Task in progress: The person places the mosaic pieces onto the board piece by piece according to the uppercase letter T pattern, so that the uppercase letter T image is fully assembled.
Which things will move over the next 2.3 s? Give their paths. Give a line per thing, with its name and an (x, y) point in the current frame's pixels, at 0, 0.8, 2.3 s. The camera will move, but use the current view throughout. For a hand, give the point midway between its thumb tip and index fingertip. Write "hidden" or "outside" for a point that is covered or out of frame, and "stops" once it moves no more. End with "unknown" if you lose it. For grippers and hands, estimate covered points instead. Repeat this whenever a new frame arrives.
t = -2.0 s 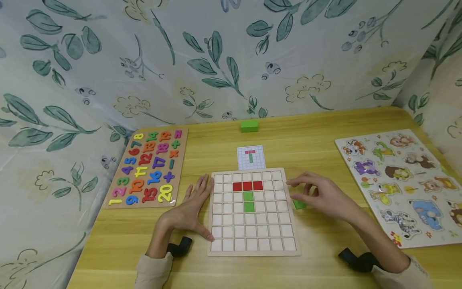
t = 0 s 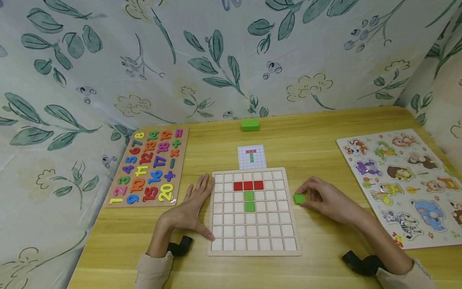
green square mosaic tile: (299, 198) (253, 215) (250, 218)
right hand: (302, 200) (255, 218) (251, 221)

